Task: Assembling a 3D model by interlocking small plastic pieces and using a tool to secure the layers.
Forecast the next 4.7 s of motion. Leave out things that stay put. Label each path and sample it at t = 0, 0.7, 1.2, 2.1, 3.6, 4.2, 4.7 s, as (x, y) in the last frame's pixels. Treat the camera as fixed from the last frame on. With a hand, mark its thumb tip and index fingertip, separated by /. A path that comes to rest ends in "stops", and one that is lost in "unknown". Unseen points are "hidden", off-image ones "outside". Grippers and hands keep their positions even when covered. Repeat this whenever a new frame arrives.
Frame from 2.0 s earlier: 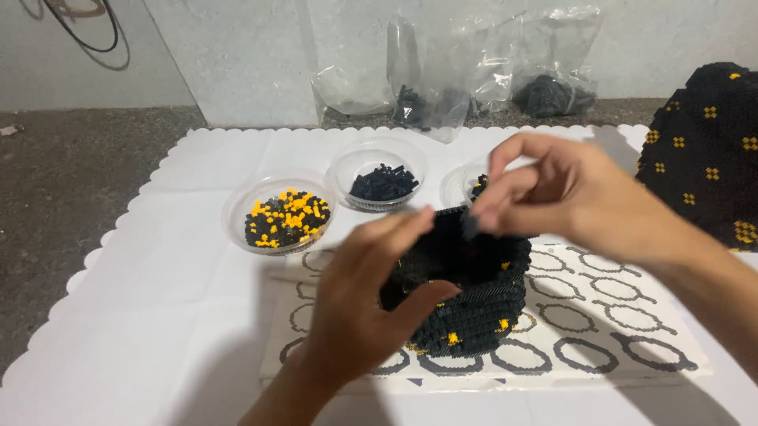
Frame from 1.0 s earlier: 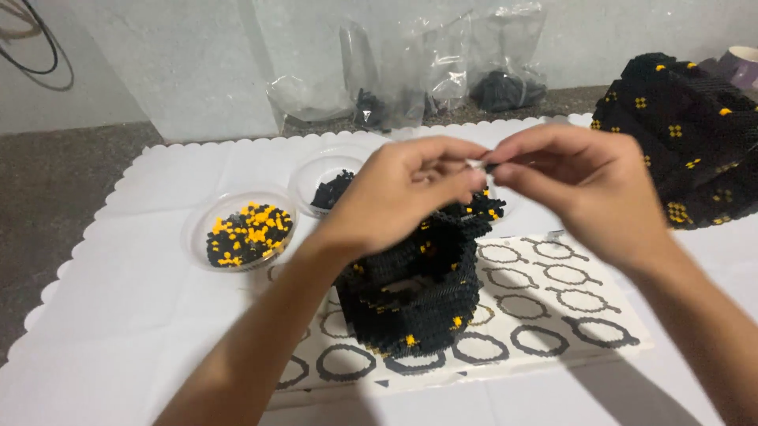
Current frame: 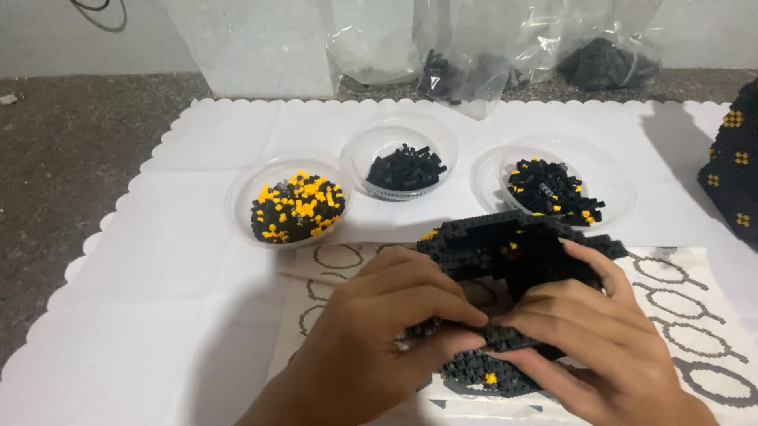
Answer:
hollow black and yellow brick model: (503, 298) (528, 314) (528, 315) (523, 317) (515, 321) (512, 318) (516, 306)
left hand: (483, 335)/(480, 322) (508, 379)/(492, 388) (509, 383)/(499, 390) (495, 379)/(489, 391) (487, 382)/(475, 393) (480, 375)/(467, 394) (507, 379)/(504, 351)
right hand: (504, 352)/(503, 326) (524, 386)/(517, 366) (523, 387)/(517, 371) (520, 388)/(512, 362) (514, 395)/(507, 374) (517, 393)/(509, 370) (508, 372)/(514, 347)

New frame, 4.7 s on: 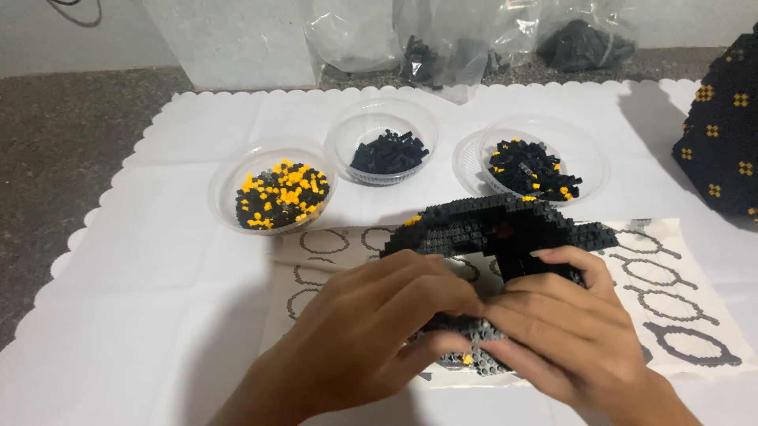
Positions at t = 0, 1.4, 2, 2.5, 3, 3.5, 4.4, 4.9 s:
hollow black and yellow brick model: (488, 278) (480, 265) (470, 269) stops
small white plastic mallet: hidden hidden hidden (429, 259) (435, 262) (437, 283) (317, 176) (317, 176)
left hand: (469, 337)/(468, 314) (436, 301)/(426, 287) (329, 291)/(339, 267) (378, 297)/(424, 267) (395, 285)/(445, 243) (396, 309)/(450, 259) (306, 199)/(313, 172) (304, 200)/(309, 170)
right hand: (479, 339)/(485, 315) (619, 189)/(600, 188) (498, 318)/(448, 222) (482, 303)/(443, 219) (481, 304)/(445, 226) (488, 306)/(456, 215) (726, 93)/(698, 111) (734, 93)/(694, 112)

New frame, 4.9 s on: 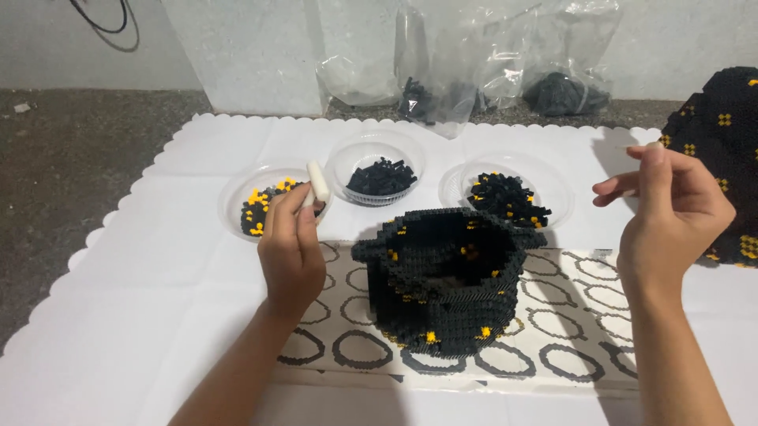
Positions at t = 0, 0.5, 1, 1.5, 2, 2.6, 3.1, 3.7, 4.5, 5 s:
small white plastic mallet: (314, 192) (333, 193) (354, 238) hidden hidden hidden hidden hidden hidden hidden
left hand: (301, 210)/(308, 186) (321, 212)/(329, 198) (344, 251)/(350, 247) (393, 329)/(377, 211) (389, 291)/(380, 214) (389, 291)/(382, 212) (390, 290)/(384, 213) (392, 291)/(388, 217) stops
right hand: (655, 144)/(630, 157) (653, 145)/(626, 157) (567, 205)/(555, 205) (586, 210)/(538, 209) (570, 211)/(555, 253) (547, 223)/(552, 260) (577, 199)/(562, 215) (526, 204)/(518, 194) (534, 204)/(517, 197) (524, 203)/(513, 201)

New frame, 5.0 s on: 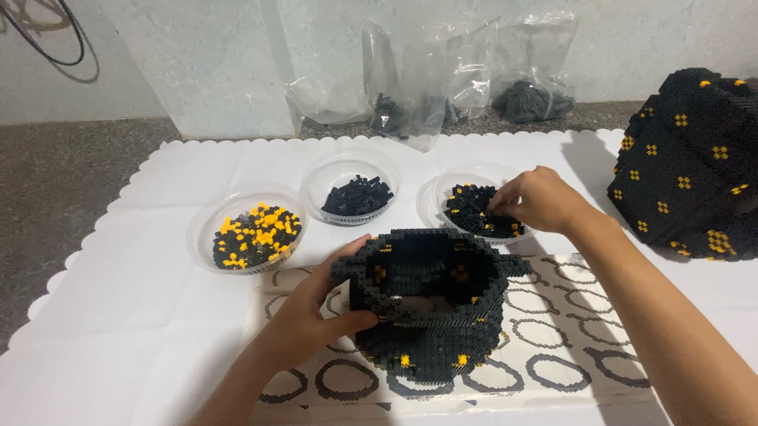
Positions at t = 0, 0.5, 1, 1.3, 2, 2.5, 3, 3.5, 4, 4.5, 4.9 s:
hollow black and yellow brick model: (429, 304) (428, 304) (427, 315) (405, 323) (418, 315) (429, 333) (435, 336) (435, 336) (437, 335) (441, 332) (445, 325)
small black brick piece: hidden (495, 197) (494, 171) (388, 248) hidden hidden hidden hidden hidden hidden hidden
left hand: (373, 317)/(365, 240) (375, 317)/(367, 239) (366, 345)/(362, 251) (346, 295)/(328, 232) (369, 324)/(386, 311) (373, 384)/(388, 383) (390, 387)/(392, 395) (385, 379)/(378, 397) (391, 375)/(369, 403) (394, 366)/(369, 400) (391, 355)/(380, 373)
right hand: (499, 213)/(489, 211) (511, 196)/(493, 193) (502, 174)/(486, 163) (406, 251)/(392, 220) (404, 363)/(406, 324) (405, 405)/(415, 366) (409, 416)/(414, 372) (410, 414)/(412, 369) (407, 414)/(414, 375) (411, 408)/(415, 366) (404, 391)/(401, 346)

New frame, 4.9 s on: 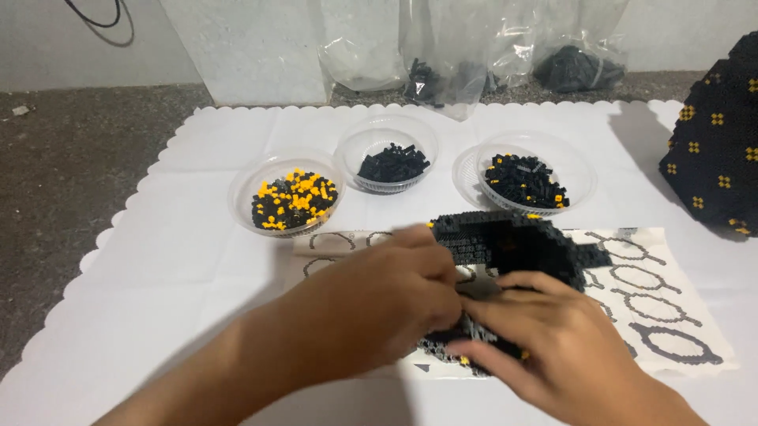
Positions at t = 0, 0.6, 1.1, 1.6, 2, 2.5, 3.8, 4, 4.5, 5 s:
hollow black and yellow brick model: (502, 286) (472, 279) stops
small white plastic mallet: (326, 253) (358, 266) (407, 255) (429, 256) (414, 245) (401, 243) (416, 284) (397, 275) (310, 288) (284, 301)
left hand: (445, 314)/(433, 331) (342, 273)/(343, 254) (323, 300)/(365, 267) (345, 312)/(393, 266) (330, 304)/(381, 253) (317, 311)/(370, 251) (329, 329)/(380, 283) (310, 323)/(360, 281) (281, 299)/(299, 277) (423, 301)/(443, 279)
right hand: (454, 350)/(451, 307) (451, 313)/(432, 231) (443, 310)/(436, 216) (445, 310)/(439, 214) (446, 310)/(442, 218) (458, 308)/(450, 205) (660, 151)/(643, 164) (670, 146)/(650, 154) (679, 146)/(657, 154) (657, 153)/(638, 157)

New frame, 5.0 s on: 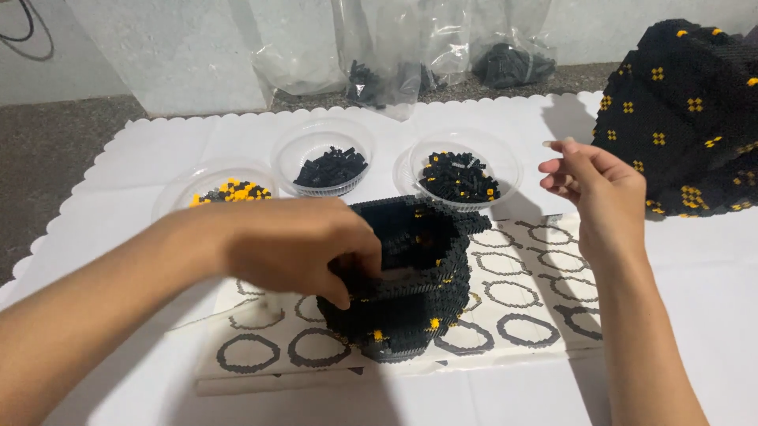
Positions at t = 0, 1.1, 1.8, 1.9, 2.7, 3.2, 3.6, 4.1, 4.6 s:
hollow black and yellow brick model: (393, 278) (389, 276) (388, 278) (388, 277) (393, 275) (394, 275) (393, 275) (390, 274) (376, 278)
left hand: (343, 307)/(367, 282) (375, 319)/(367, 249) (362, 301)/(349, 277) (362, 300)/(349, 276) (366, 301)/(354, 277) (366, 300)/(353, 275) (365, 300)/(354, 276) (361, 303)/(351, 269) (276, 224)/(298, 232)
right hand: (565, 144)/(551, 148) (521, 160)/(499, 166) (475, 198)/(466, 196) (477, 196)/(467, 195) (489, 202)/(507, 239) (484, 211)/(498, 248) (485, 211)/(497, 248) (492, 194)/(507, 233) (482, 188)/(467, 173)

